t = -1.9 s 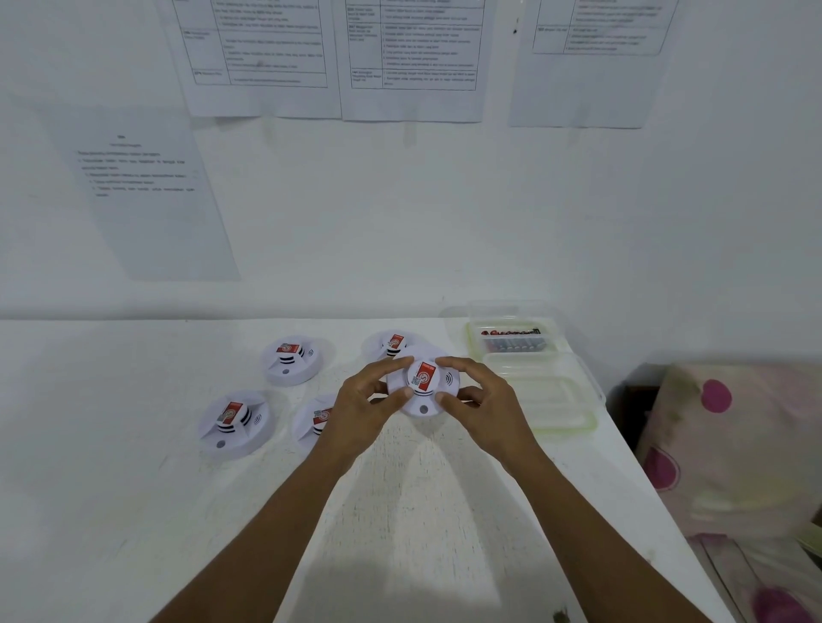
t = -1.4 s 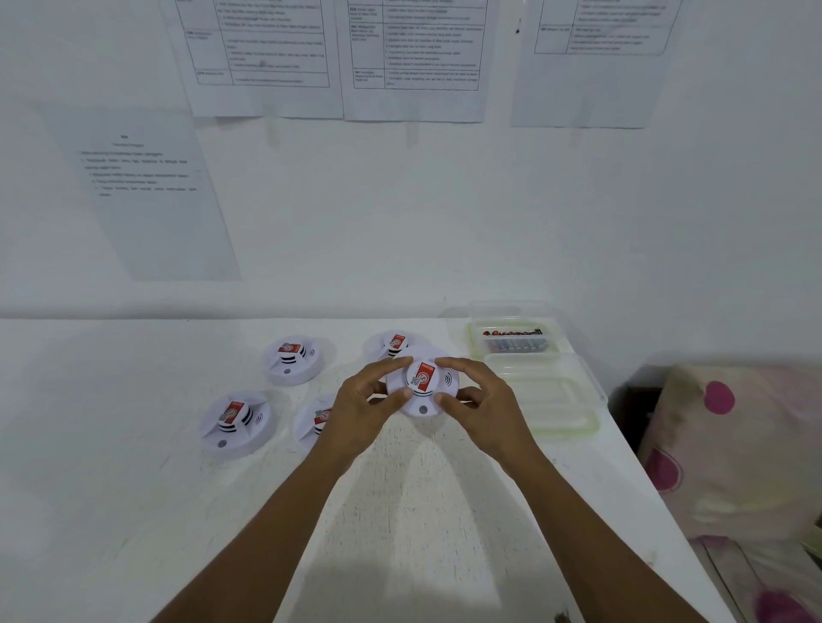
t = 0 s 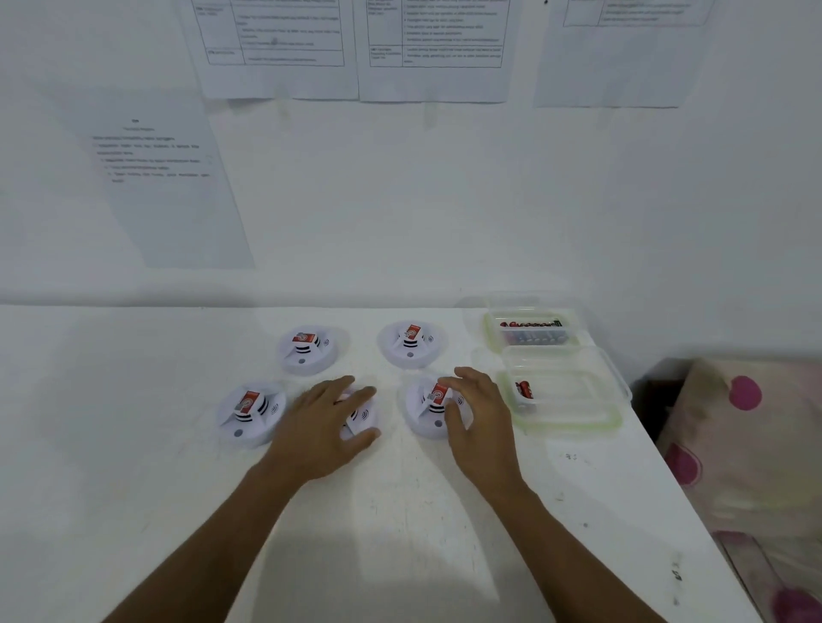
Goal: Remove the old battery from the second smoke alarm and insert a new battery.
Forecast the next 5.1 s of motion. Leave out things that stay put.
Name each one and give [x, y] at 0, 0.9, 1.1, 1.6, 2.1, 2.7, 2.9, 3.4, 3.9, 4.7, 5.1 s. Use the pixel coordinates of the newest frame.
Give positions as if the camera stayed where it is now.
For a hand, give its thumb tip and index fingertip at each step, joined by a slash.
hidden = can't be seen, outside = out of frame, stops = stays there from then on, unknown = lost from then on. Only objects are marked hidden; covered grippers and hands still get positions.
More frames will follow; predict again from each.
white round smoke alarm with red label: [347, 412] [316, 386] [311, 394] [269, 383] [298, 383] [310, 357] [306, 351] [346, 349] [439, 353] [493, 349] [502, 336]
flat white mounting plate: hidden [350, 384] [350, 392] [372, 405] [358, 415] stops
black AA battery: hidden hidden hidden [289, 391] [317, 389] [335, 368] [333, 365] [370, 364] [459, 356] [539, 390] [539, 390]
black AA battery: hidden hidden hidden [294, 402] [322, 398] hidden hidden hidden [443, 376] [489, 369] [497, 358]
left hand: [376, 428]/[367, 389] [326, 346]/[350, 338] [322, 358]/[351, 354] [257, 351]/[294, 342] [280, 359]/[306, 343] [301, 333]/[329, 316] [302, 330]/[331, 312] [340, 326]/[365, 309] [416, 330]/[438, 315] [459, 324]/[474, 313] [464, 314]/[486, 301]
right hand: [451, 398]/[442, 381] [327, 395]/[344, 359] [323, 410]/[342, 370] [374, 385]/[360, 387] [346, 383]/[342, 368] [324, 382]/[336, 363] [317, 373]/[335, 360] [353, 369]/[371, 359] [456, 361]/[457, 354] [556, 362]/[542, 364] [515, 353]/[509, 350]

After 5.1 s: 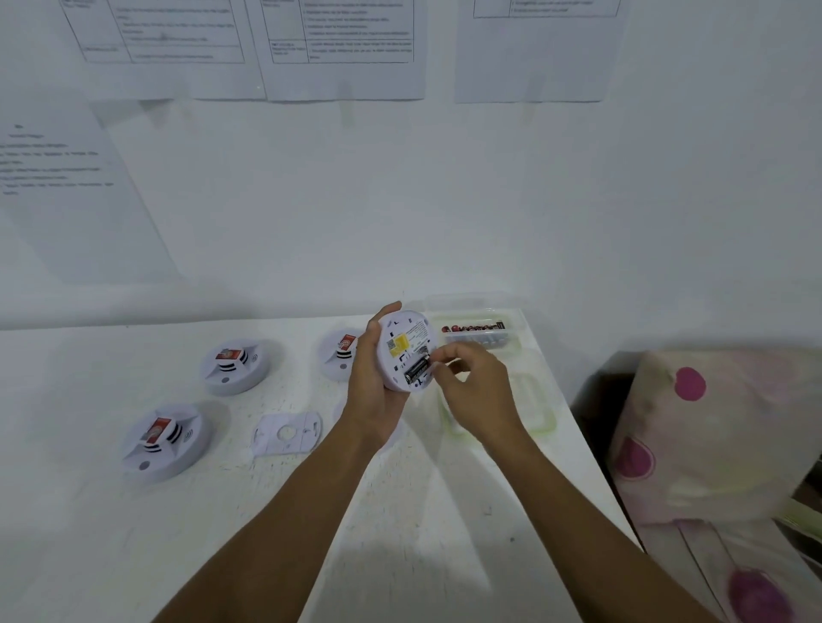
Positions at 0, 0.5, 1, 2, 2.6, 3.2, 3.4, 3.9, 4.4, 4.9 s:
white round smoke alarm with red label: [406, 351] [411, 349] [412, 351] [400, 333] [399, 314] [391, 314] [388, 315] [387, 322] [346, 357] [198, 390]
black AA battery: [417, 370] [450, 358] [483, 399] stops
red AA battery: hidden hidden hidden [449, 325] [411, 332] [400, 332] [399, 331] [398, 339] [355, 379] [211, 410]
black and red AA battery: hidden hidden hidden hidden hidden [457, 328] [451, 330] [403, 320] [355, 367] [208, 400]
left hand: [381, 325]/[404, 310] [385, 323]/[410, 310] [384, 325]/[408, 311] [378, 309]/[397, 298] [371, 293]/[396, 283] [363, 292]/[385, 281] [363, 292]/[385, 281] [356, 297]/[380, 285] [315, 332]/[343, 317] [162, 364]/[196, 348]
right hand: [437, 363]/[431, 361] [460, 344]/[465, 342] [491, 380]/[484, 385] [448, 317]/[449, 311] [420, 335]/[417, 324] [448, 329]/[449, 317] [446, 333]/[444, 323] [417, 314]/[415, 307] [346, 372]/[386, 340] [263, 449]/[264, 422]

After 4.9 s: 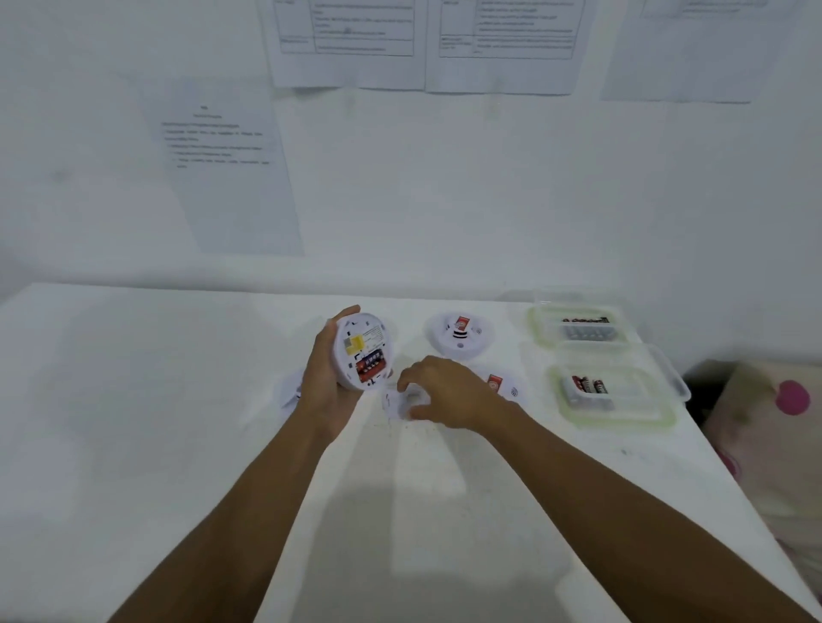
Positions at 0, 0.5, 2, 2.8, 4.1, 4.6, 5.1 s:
white round smoke alarm with red label: [362, 351] [346, 350] [416, 348] [438, 358] [431, 357] stops
flat white mounting plate: [407, 402] [425, 380] [430, 349] hidden hidden hidden hidden
left hand: [335, 324]/[361, 313] [320, 325]/[348, 315] [382, 310]/[414, 300] [423, 365]/[420, 330] [416, 363]/[417, 332] stops
right hand: [404, 411]/[400, 388] [425, 361]/[422, 350] [409, 334]/[435, 306] [435, 379]/[453, 337] [443, 369]/[449, 338] stops

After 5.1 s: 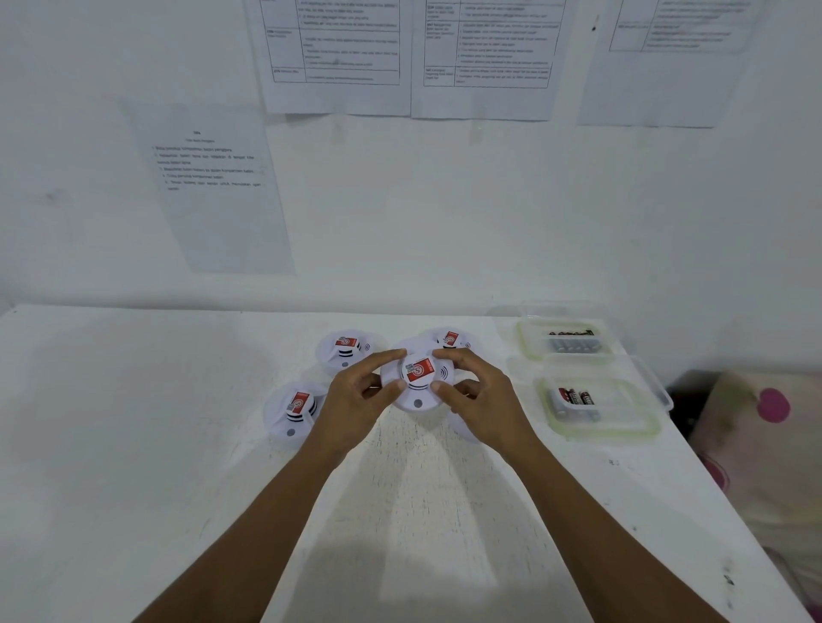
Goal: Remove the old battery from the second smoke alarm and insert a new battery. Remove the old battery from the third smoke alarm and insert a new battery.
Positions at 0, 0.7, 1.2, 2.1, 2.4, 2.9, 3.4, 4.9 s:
white round smoke alarm with red label: [417, 376] [414, 374] [413, 374] [407, 379] [406, 378] [405, 378] [393, 418] [395, 412]
white round smoke alarm with red label: [297, 411] [297, 411] [297, 411] [297, 411] [297, 411] [297, 411] [297, 411] [352, 389]
left hand: [403, 380]/[405, 350] [400, 376]/[399, 347] [398, 376]/[398, 349] [395, 385]/[392, 352] [395, 384]/[391, 350] [394, 388]/[388, 354] [382, 424]/[380, 395] [334, 353]/[359, 344]
right hand: [434, 381]/[434, 353] [430, 378]/[431, 349] [428, 377]/[429, 350] [420, 389]/[425, 355] [419, 387]/[424, 353] [417, 389]/[422, 355] [404, 425]/[408, 394] [340, 401]/[353, 365]

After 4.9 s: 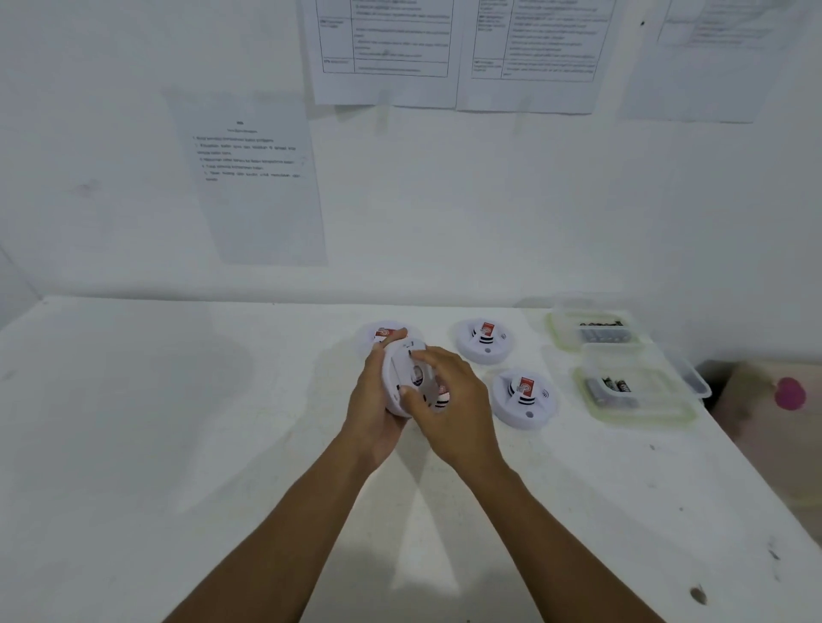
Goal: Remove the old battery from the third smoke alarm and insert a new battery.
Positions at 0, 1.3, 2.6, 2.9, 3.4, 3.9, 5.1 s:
white round smoke alarm with red label: [407, 378] [304, 372] [434, 363] [521, 366] [586, 370] [588, 354] [601, 338]
flat white mounting plate: [417, 375] [373, 402] [362, 409] stops
blue and yellow AA battery: hidden [310, 381] [446, 376] [551, 358] [646, 385] [635, 386] [635, 386]
blue and yellow AA battery: hidden [309, 392] hidden [557, 386] [634, 390] [636, 372] [651, 351]
left hand: [397, 342]/[415, 334] [277, 349]/[306, 335] [411, 342]/[433, 326] [499, 345]/[514, 329] [564, 346]/[574, 332] [562, 327]/[579, 319] [574, 314]/[587, 301]
right hand: [404, 388]/[412, 353] [380, 381]/[368, 382] [444, 387]/[441, 367] [557, 363]/[551, 350] [634, 371]/[636, 372] [635, 355]/[632, 356] [625, 345]/[626, 352]

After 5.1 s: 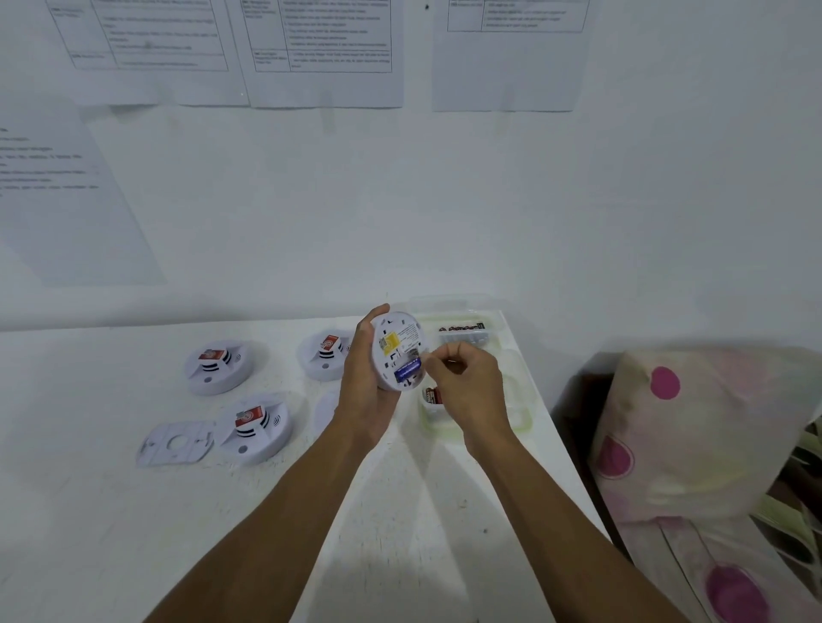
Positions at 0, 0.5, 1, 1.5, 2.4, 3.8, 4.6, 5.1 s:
white round smoke alarm with red label: [398, 351] [402, 351] [395, 340] [384, 330] [375, 317] [370, 327] [266, 386] [63, 413]
blue and yellow AA battery: [408, 369] [479, 390] [490, 395] stops
black AA battery: hidden hidden hidden hidden [387, 334] [378, 346] [273, 410] [78, 432]
black AA battery: hidden hidden hidden hidden hidden [381, 332] [273, 396] [74, 421]
left hand: [372, 327]/[390, 310] [380, 324]/[399, 313] [375, 314]/[391, 302] [359, 305]/[380, 294] [344, 294]/[371, 285] [344, 301]/[367, 292] [228, 353]/[264, 339] [13, 387]/[58, 368]
right hand: [428, 357]/[427, 364] [480, 379]/[478, 378] [473, 330]/[469, 331] [435, 333]/[435, 323] [401, 335]/[398, 326] [386, 335]/[391, 326] [267, 401]/[307, 349] [158, 446]/[166, 420]

